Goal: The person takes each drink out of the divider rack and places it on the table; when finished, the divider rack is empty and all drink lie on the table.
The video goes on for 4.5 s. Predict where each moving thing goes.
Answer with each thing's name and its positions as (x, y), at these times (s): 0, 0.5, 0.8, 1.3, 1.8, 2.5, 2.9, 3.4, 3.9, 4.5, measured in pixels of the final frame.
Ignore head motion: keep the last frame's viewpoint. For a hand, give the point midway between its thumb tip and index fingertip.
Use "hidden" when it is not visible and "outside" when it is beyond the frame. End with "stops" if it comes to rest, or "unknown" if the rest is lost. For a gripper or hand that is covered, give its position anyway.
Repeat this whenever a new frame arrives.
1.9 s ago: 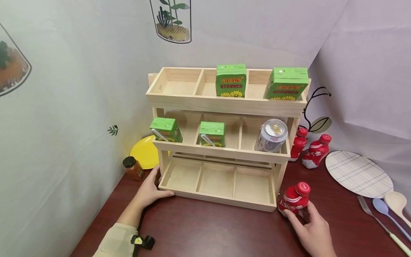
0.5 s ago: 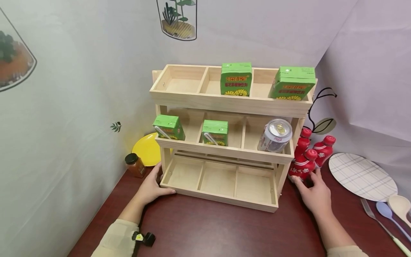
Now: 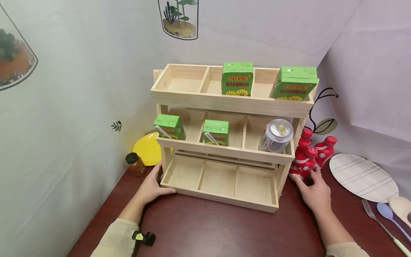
red drink bottle: (304, 162) (304, 159) (304, 157) (305, 154) (305, 154) (305, 154) (301, 156) stops
right hand: (302, 172) (302, 171) (302, 167) (303, 165) (303, 165) (309, 163) (321, 152) (308, 141) (284, 142) (288, 138)

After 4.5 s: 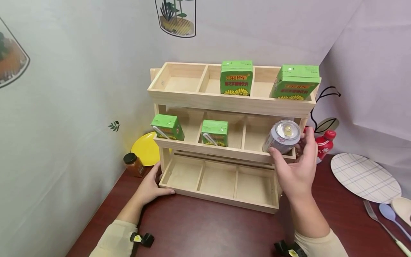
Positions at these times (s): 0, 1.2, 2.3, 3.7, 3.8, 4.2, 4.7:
silver drink can: (282, 137) (283, 140) (356, 141) (330, 160) (328, 161) (326, 161) (323, 163)
right hand: (289, 139) (285, 140) (362, 139) (337, 155) (335, 157) (331, 157) (328, 159)

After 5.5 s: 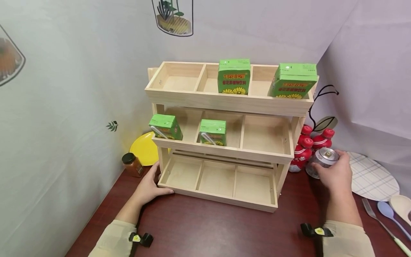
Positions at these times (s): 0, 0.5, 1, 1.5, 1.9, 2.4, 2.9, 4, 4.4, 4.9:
green drink carton: (213, 133) (213, 133) (213, 133) (213, 133) (213, 133) (213, 133) (214, 132) (220, 137) (224, 142) (240, 144)
right hand: (326, 158) (327, 158) (350, 140) (308, 145) (275, 146) (244, 142) (221, 131) (227, 137) (233, 142) (249, 146)

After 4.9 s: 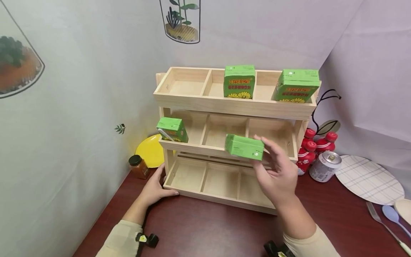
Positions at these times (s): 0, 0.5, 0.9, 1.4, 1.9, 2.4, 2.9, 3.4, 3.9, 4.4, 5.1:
green drink carton: (244, 146) (268, 145) (279, 151) (290, 156) (305, 156) (319, 157) (329, 158) (337, 161) (315, 172) (308, 175) (306, 176)
right hand: (254, 148) (281, 149) (293, 152) (303, 158) (320, 160) (334, 161) (347, 164) (350, 166) (324, 170) (315, 173) (313, 173)

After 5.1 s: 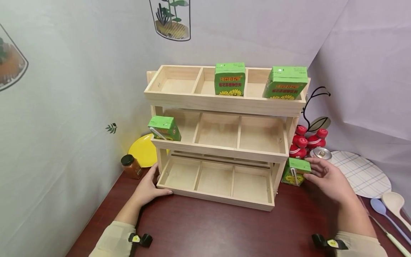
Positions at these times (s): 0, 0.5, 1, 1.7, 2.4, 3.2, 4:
right hand: (305, 169) (305, 168) (305, 167) (313, 162) (287, 159) (245, 142) (202, 142)

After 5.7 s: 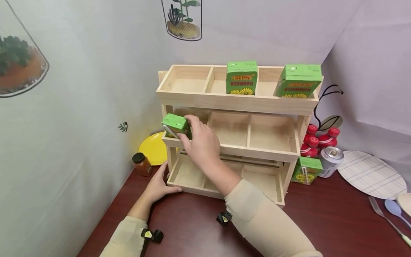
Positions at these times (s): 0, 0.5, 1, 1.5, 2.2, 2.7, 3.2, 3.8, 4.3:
green drink carton: (176, 126) (185, 129) (196, 128) (203, 126) (221, 154) (230, 168) (265, 174) (309, 170) (338, 165)
right hand: (178, 125) (190, 127) (201, 127) (210, 127) (230, 154) (239, 167) (278, 174) (326, 168) (355, 166)

